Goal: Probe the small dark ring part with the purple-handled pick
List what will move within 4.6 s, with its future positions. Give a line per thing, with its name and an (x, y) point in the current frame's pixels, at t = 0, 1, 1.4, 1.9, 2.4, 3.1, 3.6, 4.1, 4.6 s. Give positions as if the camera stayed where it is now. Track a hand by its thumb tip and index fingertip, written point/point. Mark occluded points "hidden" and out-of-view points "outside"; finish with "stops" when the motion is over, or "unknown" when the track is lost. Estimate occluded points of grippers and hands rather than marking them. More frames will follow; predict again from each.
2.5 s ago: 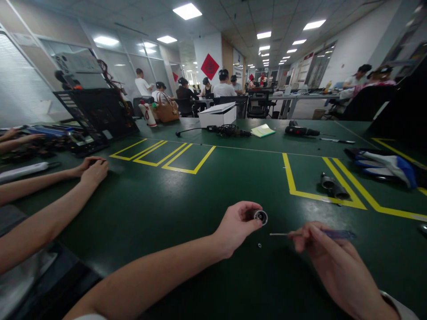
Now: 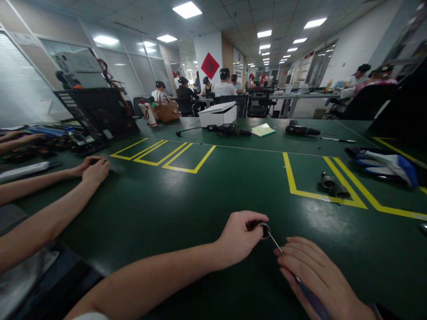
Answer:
purple-handled pick: (298, 280) (295, 280) (293, 278) (290, 273) (299, 224) (278, 243) (305, 225) (304, 255) (303, 246)
dark metal cylindrical socket: (262, 230) (261, 229) (261, 231) (261, 229) (290, 205) (269, 245) (259, 221) (255, 228) (256, 230)
left hand: (263, 229)/(271, 219) (263, 229)/(268, 218) (264, 231)/(270, 221) (268, 242)/(272, 220) (266, 244)/(274, 218) (275, 263)/(279, 219) (261, 231)/(266, 216) (267, 238)/(261, 233) (271, 241)/(262, 236)
right hand: (291, 270)/(275, 264) (289, 265)/(275, 267) (289, 264)/(275, 266) (282, 272)/(271, 264) (294, 225)/(287, 224) (276, 254)/(268, 250) (313, 215)/(299, 228) (290, 251)/(287, 261) (292, 237)/(287, 248)

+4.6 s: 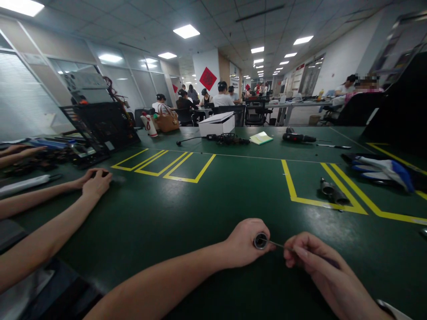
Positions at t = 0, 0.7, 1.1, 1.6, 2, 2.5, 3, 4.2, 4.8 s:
purple-handled pick: (308, 255) (310, 264) (307, 258) (305, 255) (307, 261) (308, 260) (309, 269) (288, 211) (284, 215)
dark metal cylindrical socket: (260, 240) (260, 239) (260, 240) (260, 239) (261, 240) (261, 240) (261, 237) (254, 202) (256, 206)
left hand: (275, 251)/(266, 246) (272, 247)/(266, 244) (271, 247)/(266, 245) (274, 249)/(266, 244) (275, 254)/(268, 242) (276, 255)/(267, 238) (278, 256)/(270, 240) (264, 208)/(260, 205) (264, 212)/(261, 210)
right hand: (296, 247)/(292, 258) (293, 254)/(293, 267) (293, 247)/(291, 259) (294, 246)/(293, 259) (292, 251)/(291, 266) (294, 251)/(294, 264) (298, 261)/(295, 275) (275, 202)/(277, 214) (272, 208)/(275, 221)

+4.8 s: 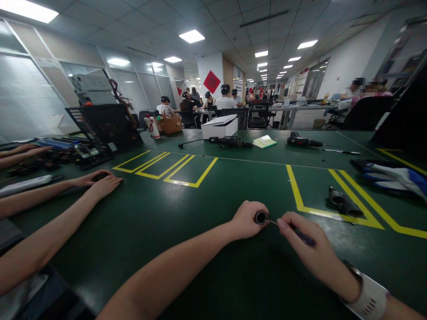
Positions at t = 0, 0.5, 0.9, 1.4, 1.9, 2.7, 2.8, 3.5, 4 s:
purple-handled pick: (294, 231) (299, 227) (297, 225) (298, 227) (297, 225) (298, 221) (298, 221) (299, 222) (299, 229)
left hand: (270, 224)/(266, 221) (270, 225)/(266, 222) (271, 226)/(265, 222) (270, 226)/(265, 221) (272, 226)/(266, 221) (275, 231)/(269, 222) (275, 231)/(268, 223) (277, 234)/(269, 224) (275, 235)/(271, 223)
right hand: (279, 222)/(282, 237) (284, 214)/(285, 229) (285, 211)/(285, 225) (284, 215)/(283, 229) (286, 212)/(283, 224) (286, 208)/(288, 222) (286, 207)/(287, 220) (285, 209)/(289, 224) (283, 218)/(288, 235)

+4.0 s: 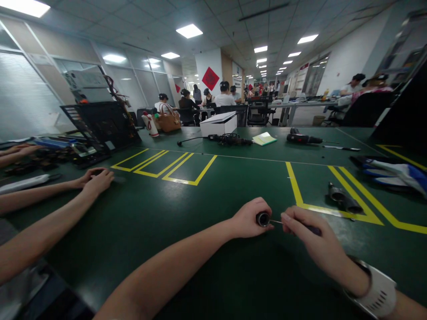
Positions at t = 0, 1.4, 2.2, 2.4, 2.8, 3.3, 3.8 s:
purple-handled pick: (299, 227) (295, 221) (299, 222) (301, 221) (299, 224) (304, 219) (302, 223)
left hand: (275, 232)/(270, 220) (273, 224)/(265, 220) (271, 224)/(266, 219) (270, 223)/(266, 219) (271, 224)/(267, 220) (269, 224)/(268, 222) (266, 222)/(267, 219)
right hand: (283, 215)/(287, 232) (286, 207)/(285, 217) (284, 210)/(284, 225) (287, 209)/(288, 224) (285, 212)/(283, 225) (290, 208)/(294, 222) (286, 210)/(294, 226)

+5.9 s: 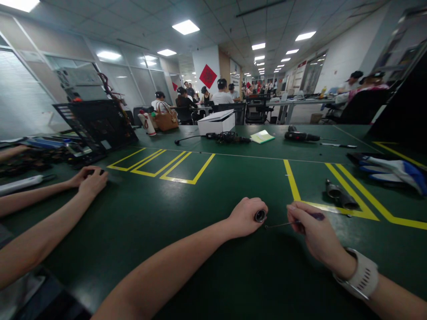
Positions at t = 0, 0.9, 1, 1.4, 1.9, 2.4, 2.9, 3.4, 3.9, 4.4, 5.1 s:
purple-handled pick: (300, 220) (305, 220) (302, 219) (287, 230) (294, 214) (294, 214) (290, 220) (292, 215) (290, 212) (291, 211) (294, 216)
left hand: (266, 220)/(265, 218) (268, 223)/(266, 218) (268, 222)/(266, 217) (260, 214)/(263, 214) (263, 213)/(263, 214) (261, 213)/(263, 216) (259, 212)/(262, 214) (256, 209)/(260, 212) stops
right hand: (286, 206)/(293, 225) (291, 204)/(295, 223) (290, 205)/(290, 221) (273, 222)/(275, 233) (282, 203)/(281, 216) (281, 202)/(282, 217) (278, 211)/(280, 226) (282, 204)/(280, 216) (282, 200)/(280, 212) (285, 199)/(283, 211) (284, 202)/(286, 217)

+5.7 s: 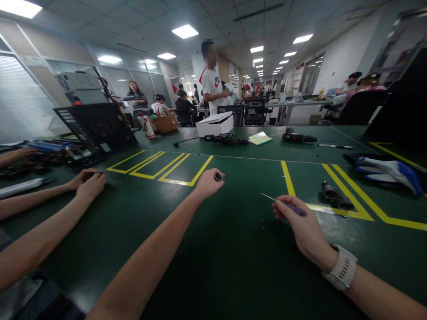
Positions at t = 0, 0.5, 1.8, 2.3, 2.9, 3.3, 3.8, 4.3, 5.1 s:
purple-handled pick: (286, 204) (275, 213) (295, 232) (321, 222) (365, 193) (358, 198) (368, 203) (271, 226) (311, 199)
dark metal cylindrical socket: (218, 177) (236, 209) hidden hidden (305, 213) (300, 219) (290, 219) stops
dark metal cylindrical socket: (343, 202) (343, 202) (343, 202) (343, 202) (343, 202) (340, 199) (345, 205) (258, 229) (247, 229)
left hand: (223, 184)/(226, 180) (232, 218)/(241, 200) (281, 236)/(281, 233) (316, 231)/(316, 217) (312, 227)/(307, 209) (291, 224)/(290, 211) (269, 226)/(270, 209) (256, 242)/(269, 219) (245, 242)/(263, 235)
right hand: (277, 202)/(276, 203) (267, 214)/(264, 213) (297, 238)/(280, 235) (319, 227)/(305, 219) (345, 196)/(352, 190) (341, 200)/(349, 199) (337, 211)/(346, 201) (257, 235)/(261, 227) (301, 203)/(300, 201)

